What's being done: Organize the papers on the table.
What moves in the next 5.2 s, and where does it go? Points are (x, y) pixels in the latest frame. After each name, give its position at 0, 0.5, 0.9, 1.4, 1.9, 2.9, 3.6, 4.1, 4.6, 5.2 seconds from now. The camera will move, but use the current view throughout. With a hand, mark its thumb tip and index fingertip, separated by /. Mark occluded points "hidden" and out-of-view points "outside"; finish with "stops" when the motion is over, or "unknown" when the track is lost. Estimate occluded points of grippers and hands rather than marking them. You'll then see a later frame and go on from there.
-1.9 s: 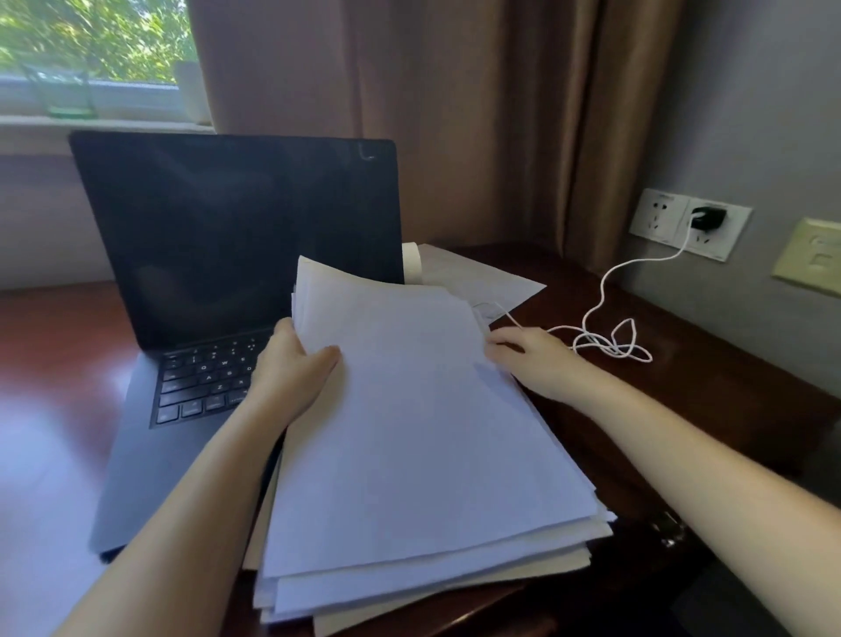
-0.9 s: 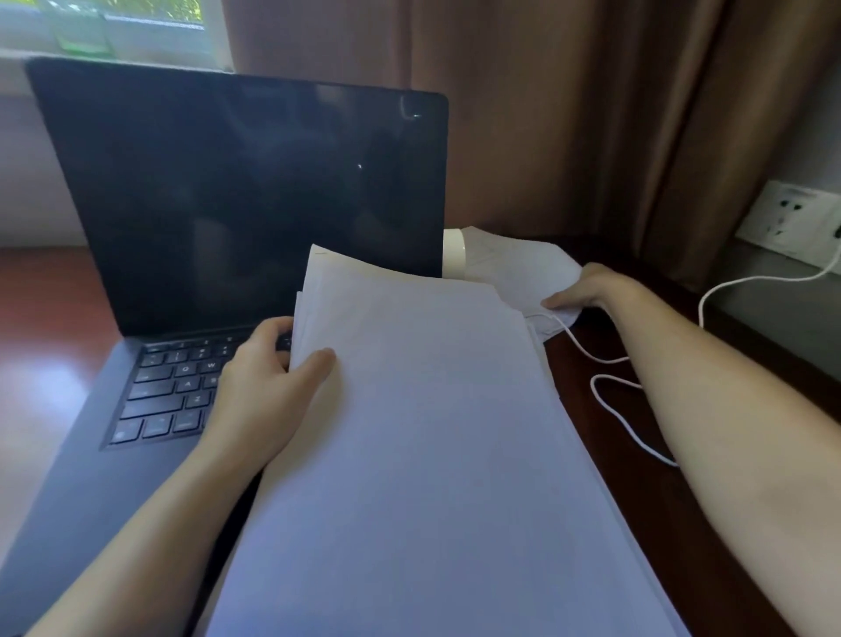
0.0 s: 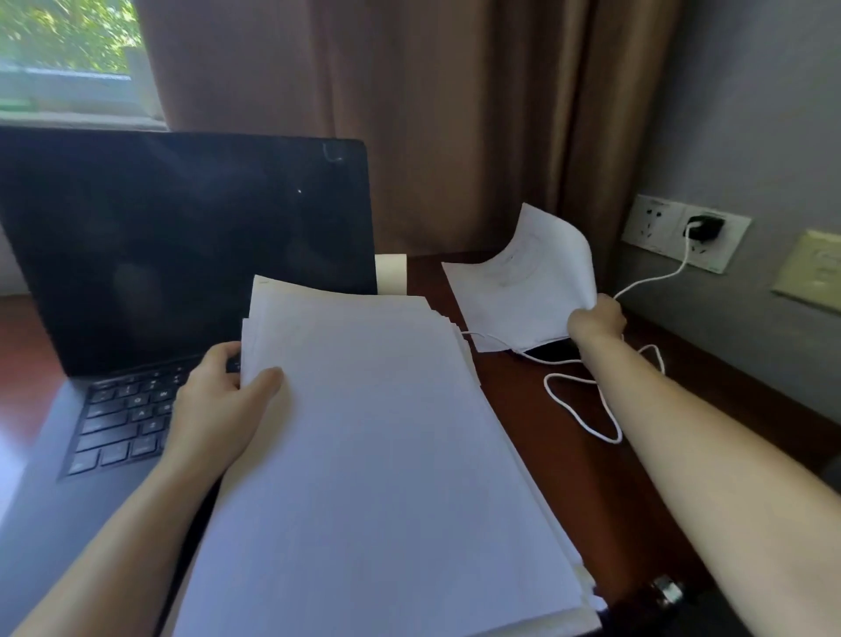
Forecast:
stack of white papers: (374, 473) (377, 468) (380, 502) (377, 491) (380, 476) (401, 606) (410, 605) (407, 608) (377, 623) (391, 500)
white sheets with red printed form: (532, 282) (561, 224) (481, 353) (509, 335) (523, 337) (385, 450) (401, 433) (401, 457) (361, 608) hidden
blank white sheet of paper: hidden hidden hidden hidden hidden (524, 353) (504, 337) (390, 309) (352, 491) (389, 484)
left hand: (274, 375)/(258, 344) (277, 376)/(258, 345) (275, 379)/(262, 355) (280, 377)/(262, 353) (275, 373)/(266, 366) (280, 361)/(266, 376) (289, 381)/(268, 354) (288, 379)/(269, 369) (203, 320)/(261, 364) (280, 383)/(265, 385)
right hand: (589, 317)/(587, 306) (592, 281)/(608, 248) (526, 392)/(529, 359) (638, 354)/(622, 353) (640, 341)/(641, 361) (525, 485)/(524, 505) (592, 331)/(580, 329) (536, 403)/(504, 350) (426, 568)/(427, 524) (451, 432)/(447, 362)

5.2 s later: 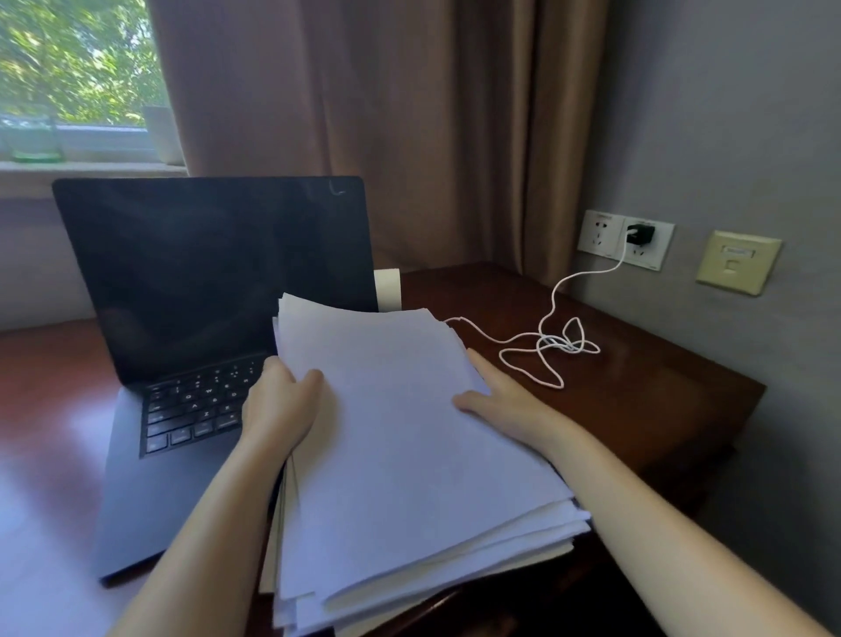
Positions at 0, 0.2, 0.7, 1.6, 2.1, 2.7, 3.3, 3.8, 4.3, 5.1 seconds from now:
stack of white papers: (407, 460) (412, 463) (438, 451) (591, 254) (628, 278) (617, 291) (594, 279) (581, 274) (636, 281) (620, 261)
blank white sheet of paper: (407, 440) (412, 444) (440, 438) hidden hidden hidden hidden hidden hidden hidden
left hand: (309, 373)/(295, 377) (333, 366)/(300, 365) (364, 376)/(359, 335) (560, 207)/(515, 156) (626, 125)/(534, 125) (591, 241)/(531, 216) (541, 257)/(500, 258) (556, 332)/(514, 313) (617, 93)/(562, 91) (596, 84)/(524, 92)
right hand: (452, 400)/(444, 347) (474, 399)/(461, 382) (487, 399)/(493, 351) (661, 233)/(673, 205) (716, 193)/(725, 156) (670, 266)/(666, 252) (671, 247)/(682, 222) (641, 293)/(642, 288) (761, 115)/(794, 104) (763, 62)/(772, 99)

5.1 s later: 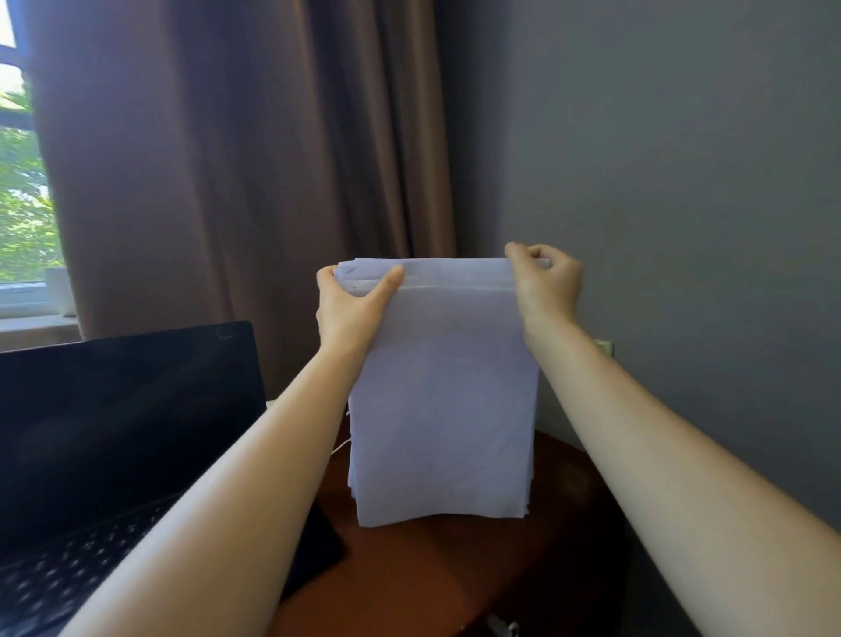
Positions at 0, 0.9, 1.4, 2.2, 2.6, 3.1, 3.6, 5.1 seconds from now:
stack of white papers: (444, 391) (445, 394) (446, 396) (456, 401) (440, 397) (444, 352) (440, 388) (442, 403)
left hand: (396, 264)/(354, 265) (354, 261)/(356, 274) (358, 263)/(350, 270) (339, 272)/(345, 267) (410, 379)/(387, 367) (422, 334)/(396, 330) (420, 369)/(395, 362) (358, 278)/(345, 295)
right hand: (509, 245)/(515, 271) (526, 257)/(520, 259) (524, 261)/(520, 248) (492, 334)/(501, 309) (488, 343)/(497, 337) (468, 338)/(468, 318) (478, 365)/(478, 355) (518, 267)/(519, 276)

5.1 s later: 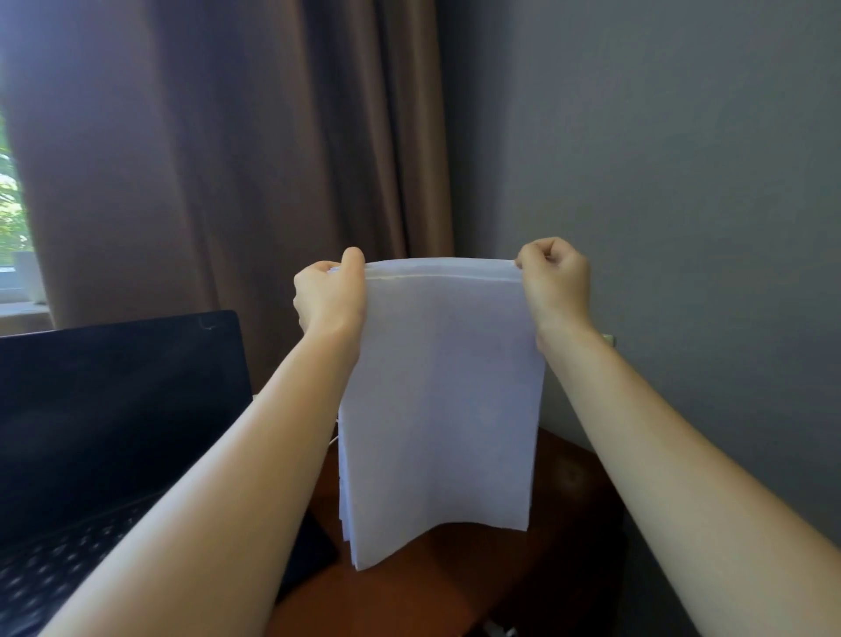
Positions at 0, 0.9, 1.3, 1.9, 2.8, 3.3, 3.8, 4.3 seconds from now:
stack of white papers: (440, 401) (440, 392) (396, 371) (1, 562) hidden hidden hidden hidden
left hand: (350, 265)/(335, 282) (389, 395)/(377, 388) (337, 372)/(334, 365) outside unknown
right hand: (523, 255)/(524, 264) (477, 401)/(488, 391) (443, 362)/(441, 350) (101, 437)/(85, 448) unknown

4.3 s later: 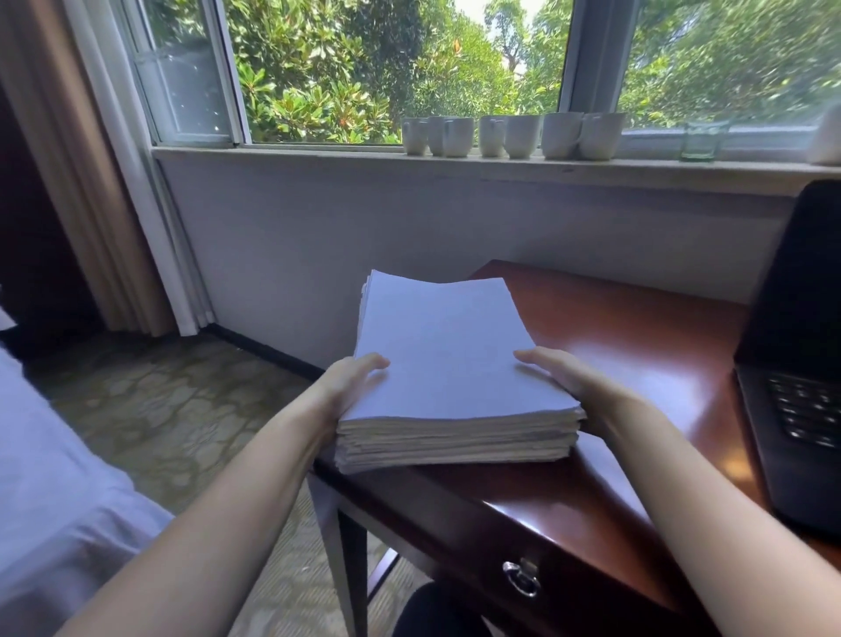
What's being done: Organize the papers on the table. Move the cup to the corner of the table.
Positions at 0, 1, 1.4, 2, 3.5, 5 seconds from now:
stack of white papers: (447, 355) (477, 340) (503, 318) (507, 313) (658, 285) hidden
thick pile of white papers: (453, 450) (459, 420) (478, 385) (475, 375) (654, 319) hidden
left hand: (388, 364)/(399, 374) (423, 346)/(422, 337) (453, 327)/(460, 315) (454, 317)/(453, 310) outside outside
right hand: (514, 356)/(496, 369) (533, 357)/(537, 348) (561, 345)/(563, 330) (556, 342)/(560, 328) outside outside

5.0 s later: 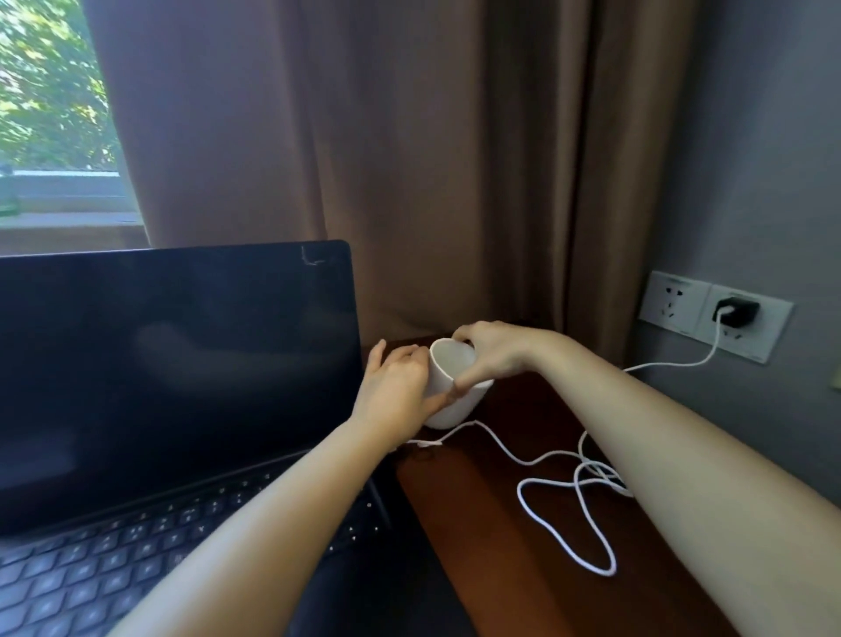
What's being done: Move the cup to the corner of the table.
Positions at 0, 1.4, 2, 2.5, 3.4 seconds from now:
white mug: (453, 385) (461, 391) (489, 368) (509, 328) (505, 321)
left hand: (465, 382)/(431, 342) (464, 441)/(414, 379) (504, 370)/(467, 339) (520, 321)/(489, 304) (507, 325)/(474, 309)
right hand: (446, 394)/(452, 356) (476, 349)/(483, 377) (527, 351)/(520, 358) (539, 323)/(534, 328) (547, 312)/(547, 310)

